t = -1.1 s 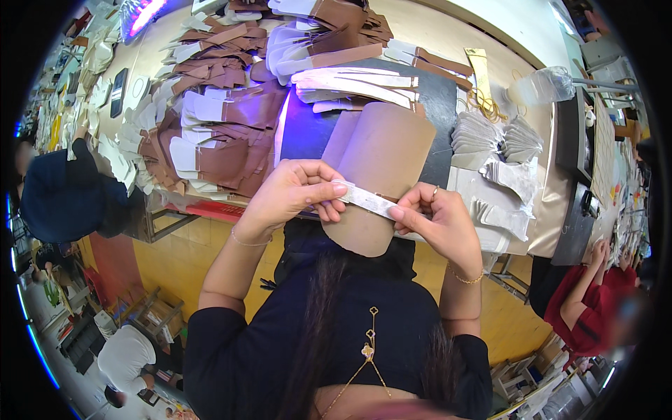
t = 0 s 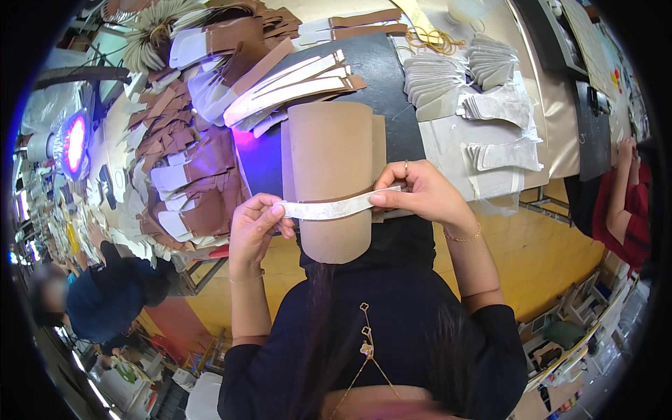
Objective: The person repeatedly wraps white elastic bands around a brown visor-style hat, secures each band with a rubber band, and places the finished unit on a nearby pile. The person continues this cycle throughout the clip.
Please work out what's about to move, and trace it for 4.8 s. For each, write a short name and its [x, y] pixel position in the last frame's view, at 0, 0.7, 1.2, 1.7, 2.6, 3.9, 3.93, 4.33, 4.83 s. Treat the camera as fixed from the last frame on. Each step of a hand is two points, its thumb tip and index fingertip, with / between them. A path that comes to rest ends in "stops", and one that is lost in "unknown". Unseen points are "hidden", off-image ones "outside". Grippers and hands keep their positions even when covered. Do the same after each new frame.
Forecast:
white and brown strip: [329, 209] [335, 208] [364, 191] [337, 201] [290, 77] hidden hidden hidden hidden
bundle of white and brown strips: [292, 89] [292, 89] [292, 89] [292, 89] [292, 89] [310, 86] [311, 86] [313, 85] [310, 80]
yellow rubber band: hidden hidden hidden hidden hidden [436, 38] [437, 38] [456, 40] [478, 50]
left hand: [276, 205]/[281, 205] [279, 204]/[282, 205] [289, 205]/[291, 206] [294, 202]/[294, 204] [243, 83]/[236, 77] [296, 99]/[282, 78] [295, 102]/[284, 69] [314, 109]/[296, 60] [308, 104]/[296, 84]
right hand: [373, 200]/[379, 199] [398, 171]/[406, 173] [333, 279]/[302, 230] [403, 208]/[392, 161] [459, 115]/[448, 110] [439, 36]/[440, 32] [439, 34]/[440, 30] [467, 28]/[465, 21] [475, 50]/[481, 32]

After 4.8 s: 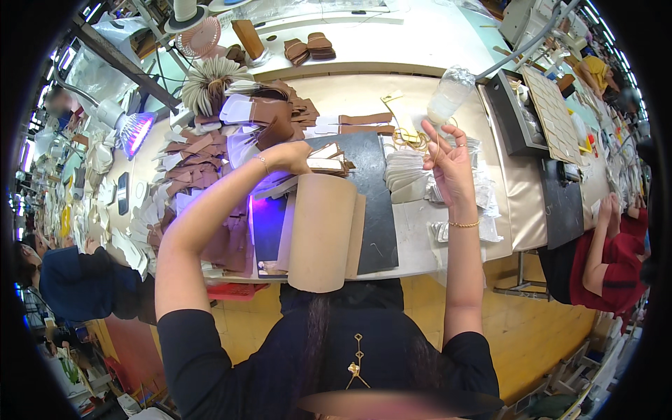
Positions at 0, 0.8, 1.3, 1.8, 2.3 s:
bundle of white and brown strips: [317, 163] [336, 178] [250, 241] [351, 154] [427, 202]
yellow rubber band: [438, 144] [419, 172] [384, 284] [504, 213] [455, 190]
left hand: [312, 181]/[306, 163] [349, 218]/[360, 180] [254, 246]/[302, 189] [385, 196]/[382, 155] [420, 230]/[426, 178]
right hand: [434, 144]/[443, 129] [370, 209]/[416, 78] [416, 374]/[393, 344] [563, 236]/[549, 154] [438, 214]/[442, 174]

